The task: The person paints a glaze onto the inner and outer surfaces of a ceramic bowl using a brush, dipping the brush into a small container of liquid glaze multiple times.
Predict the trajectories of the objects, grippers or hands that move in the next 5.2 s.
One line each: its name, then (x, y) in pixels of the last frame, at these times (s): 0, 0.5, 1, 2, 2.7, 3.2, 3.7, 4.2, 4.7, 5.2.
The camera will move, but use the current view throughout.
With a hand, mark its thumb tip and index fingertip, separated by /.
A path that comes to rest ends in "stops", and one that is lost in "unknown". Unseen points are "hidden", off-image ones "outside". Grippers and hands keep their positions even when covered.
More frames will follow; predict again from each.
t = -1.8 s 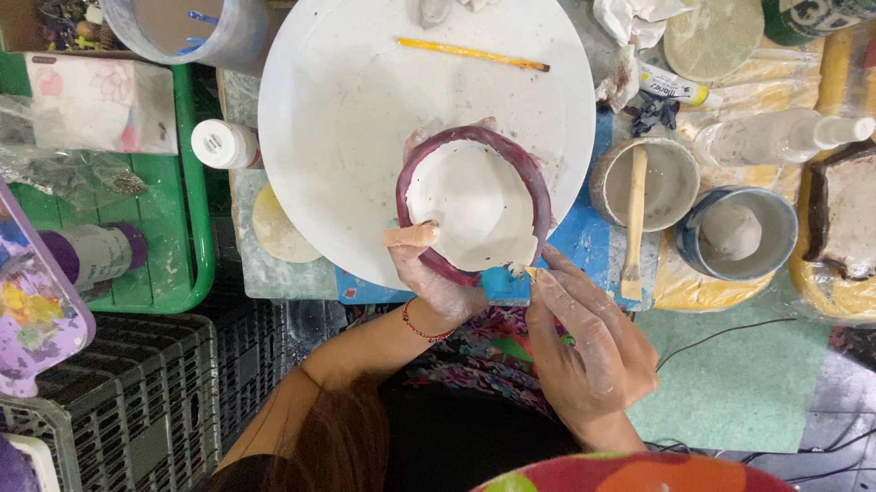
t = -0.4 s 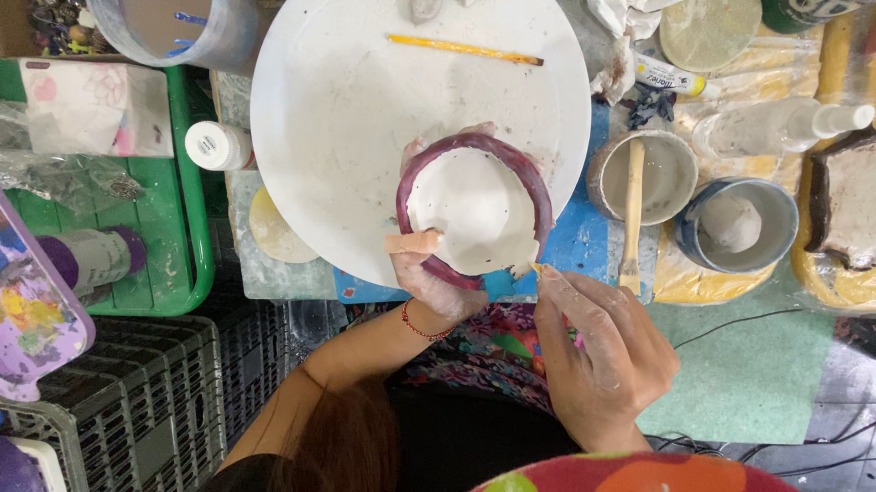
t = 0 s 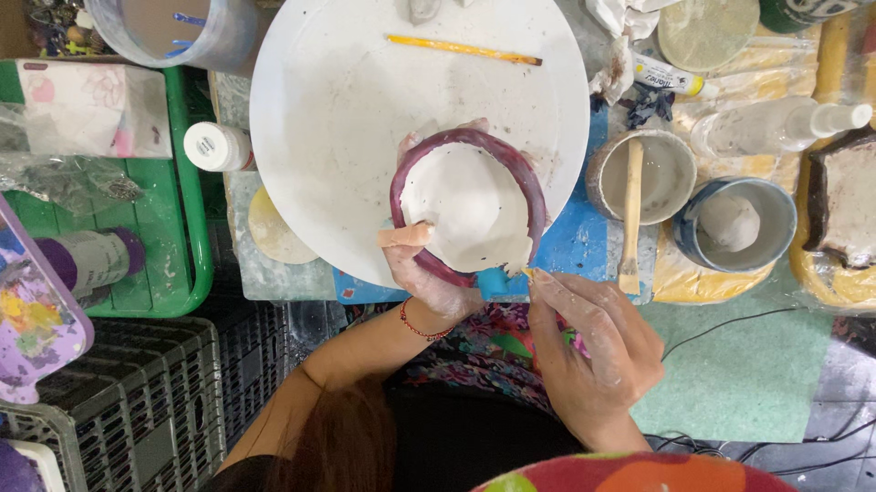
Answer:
small wooden modelling tool: (534, 276) (531, 278) (511, 278) (513, 278) (520, 280) (515, 285) (504, 285) (507, 277) (496, 288) (505, 281)
left hand: (414, 233)/(438, 176) (411, 204)/(475, 130) (408, 214)/(443, 172) (392, 213)/(421, 161) (392, 205)/(435, 152) (393, 205)/(435, 150) (386, 199)/(468, 146) (464, 245)/(406, 189) (377, 195)/(442, 140) (405, 226)/(416, 161)
right hand: (536, 283)/(550, 279) (529, 276)/(550, 282) (510, 270)/(529, 278) (521, 280)/(535, 280) (529, 281)/(542, 280) (522, 286)/(536, 288) (516, 281)/(525, 281) (517, 272)/(528, 278) (507, 274)/(513, 282) (518, 272)/(524, 281)

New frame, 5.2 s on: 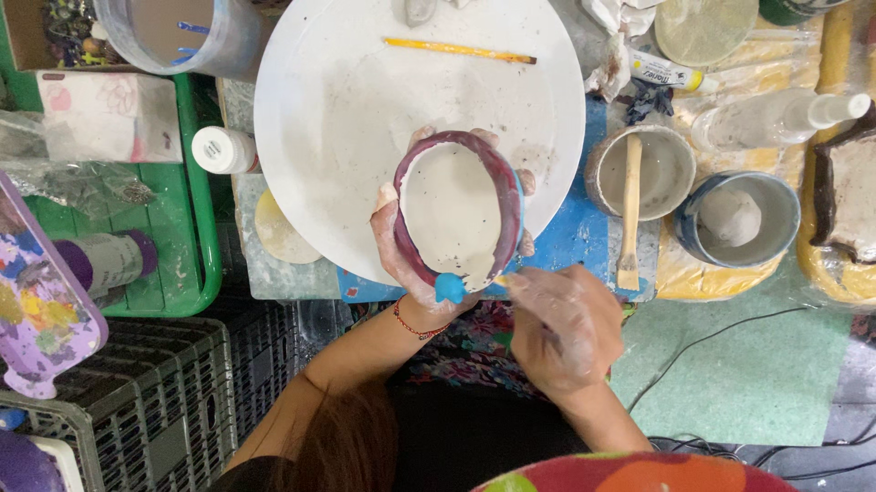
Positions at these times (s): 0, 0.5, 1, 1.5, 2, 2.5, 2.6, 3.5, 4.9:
white ceramic bowl with maroon and blue rim: (458, 212) (458, 205) (458, 203) (460, 202) (458, 205) (470, 221) (473, 221) (469, 211) (479, 226)
small wooden modelling tool: (504, 282) (502, 279) (501, 275) (496, 279) (499, 278) (535, 278) (542, 267) (528, 280) (550, 264)
left hand: (405, 228)/(417, 164) (381, 203)/(431, 155) (382, 190)/(458, 146) (381, 194)/(434, 148) (379, 199)/(440, 148) (403, 223)/(439, 157) (406, 231)/(436, 158) (395, 204)/(437, 159) (426, 234)/(443, 153)
right hand: (517, 272)/(522, 281) (515, 267)/(523, 275) (513, 272)/(522, 275) (503, 273)/(516, 280) (507, 278)/(520, 282) (544, 281)/(556, 282) (549, 269)/(562, 271) (537, 277)/(549, 282) (560, 270)/(569, 270)

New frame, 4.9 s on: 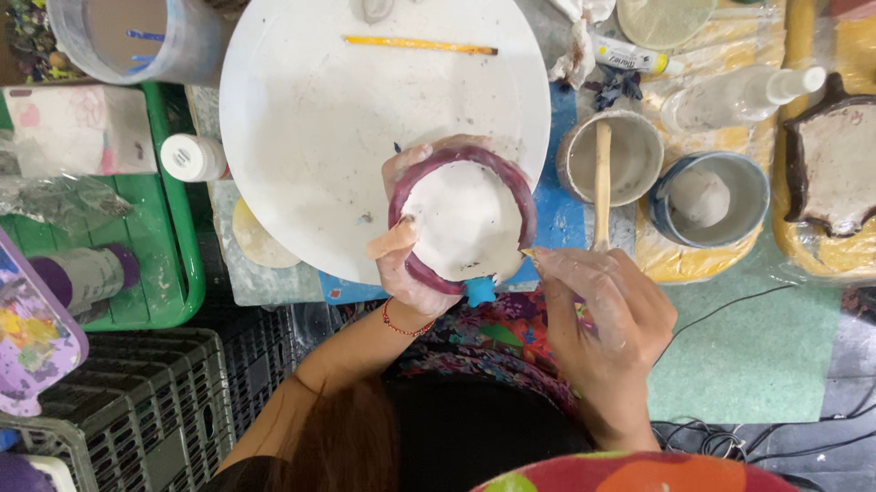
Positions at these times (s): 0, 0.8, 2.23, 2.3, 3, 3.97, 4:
white ceramic bowl with maroon and blue rim: (461, 220) (474, 231) (429, 205) (429, 205) (427, 197) (431, 212) (430, 212)
small wooden modelling tool: (532, 254) (537, 268) (471, 282) (472, 279) (470, 269) (479, 276) (476, 282)
left hand: (407, 230)/(422, 149) (423, 247)/(443, 180) (363, 198)/(411, 132) (362, 197)/(412, 132) (355, 194)/(410, 131) (354, 194)/(418, 135) (353, 194)/(419, 135)
right hand: (543, 260)/(551, 259) (550, 280)/(553, 269) (473, 278)/(489, 280) (474, 276)/(493, 279) (472, 263)/(494, 268) (483, 272)/(497, 280) (480, 277)/(492, 284)

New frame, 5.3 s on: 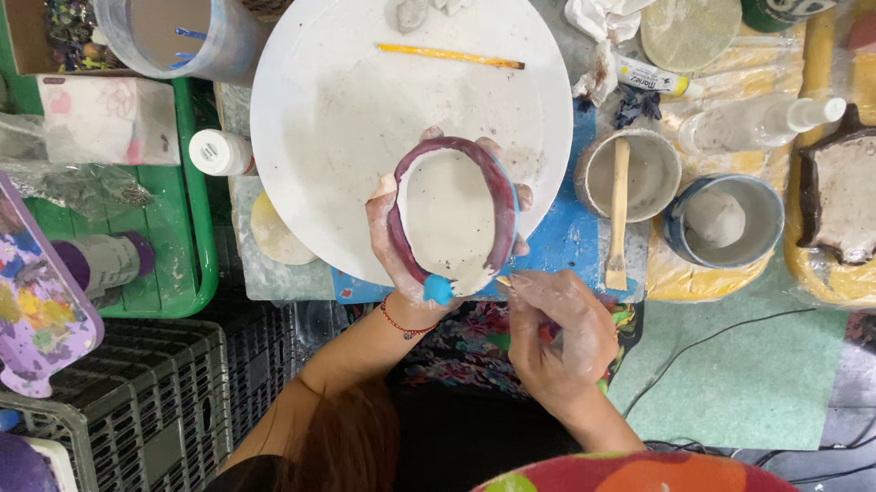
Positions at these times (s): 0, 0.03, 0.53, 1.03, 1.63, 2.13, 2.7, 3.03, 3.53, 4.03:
white ceramic bowl with maroon and blue rim: (452, 216) (454, 217) (481, 226) (490, 247) (505, 237) (503, 237) (494, 227) (495, 235) (503, 235) (500, 228)
small wooden modelling tool: (506, 282) (510, 283) (538, 289) (560, 289) (554, 268) (552, 262) (556, 260) (546, 272) (552, 250) (554, 239)
left hand: (380, 191)/(457, 150) (381, 191)/(457, 150) (398, 206)/(457, 147) (452, 273)/(483, 192) (500, 269)/(508, 201) (475, 253)/(499, 191) (448, 227)/(488, 170) (457, 237)/(490, 179) (505, 261)/(504, 197) (497, 253)/(495, 192)
right hand: (515, 283)/(535, 285) (518, 284)/(539, 284) (543, 300)/(564, 293) (572, 306)/(594, 297) (564, 291)/(574, 284) (565, 285)/(576, 279) (570, 288)/(577, 278) (564, 295)/(574, 289) (563, 285)/(567, 269) (566, 275)/(570, 261)

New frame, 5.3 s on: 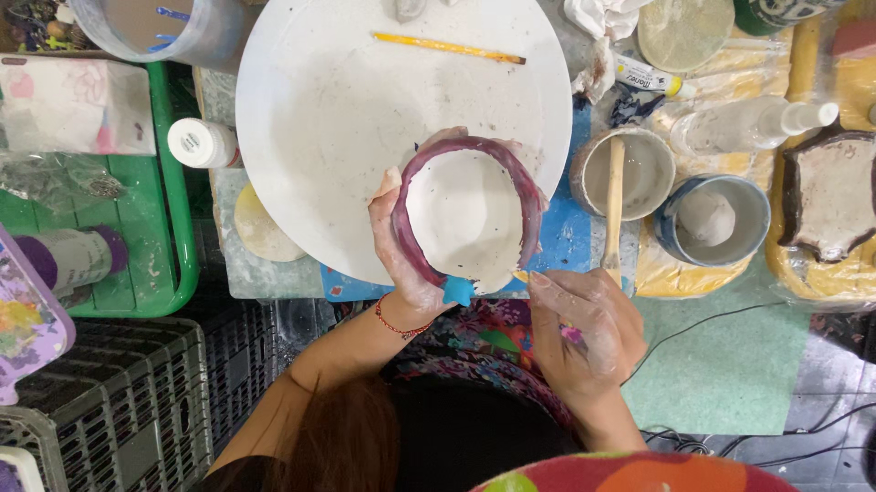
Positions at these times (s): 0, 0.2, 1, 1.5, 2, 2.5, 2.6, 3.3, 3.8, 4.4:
small wooden modelling tool: (524, 277) (522, 274) (504, 282) (505, 277) (502, 263) (513, 242) (522, 257) (523, 253) (505, 278) (524, 257)
right hand: (532, 276)/(548, 281) (529, 272)/(544, 279) (513, 280)/(529, 287) (514, 275)/(530, 280) (513, 267)/(524, 267) (525, 252)/(541, 247) (532, 265)/(549, 263) (536, 260)/(547, 258) (513, 277)/(528, 282) (534, 259)/(548, 260)

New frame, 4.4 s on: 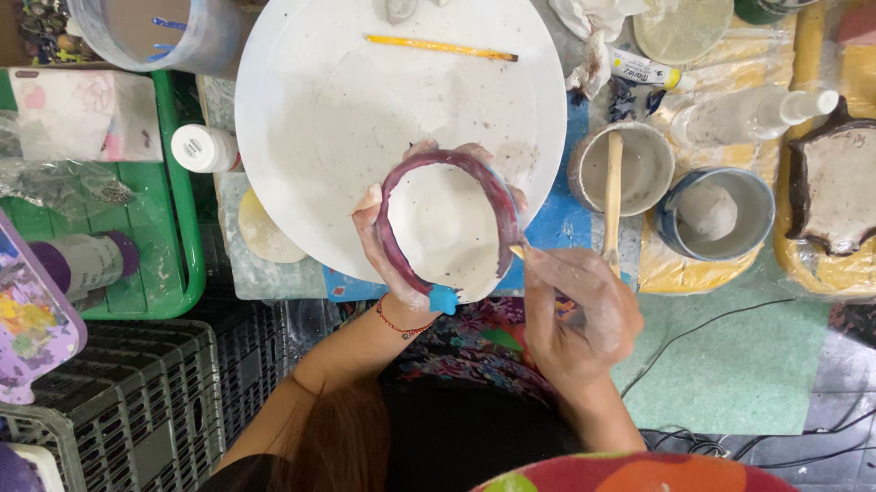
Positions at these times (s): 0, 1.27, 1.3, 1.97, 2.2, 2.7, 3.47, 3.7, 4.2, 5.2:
small wooden modelling tool: (520, 253) (524, 259) (523, 263) (529, 247) (536, 273) (538, 248) (541, 248) (528, 280) (537, 258) (544, 239)
right hand: (531, 255)/(544, 255) (531, 270)/(542, 268) (529, 272)/(542, 273) (542, 262)/(552, 256) (541, 287)/(559, 291) (548, 263)/(562, 262) (551, 256)/(571, 259) (537, 284)/(559, 287) (547, 264)/(568, 271) (558, 252)/(576, 250)

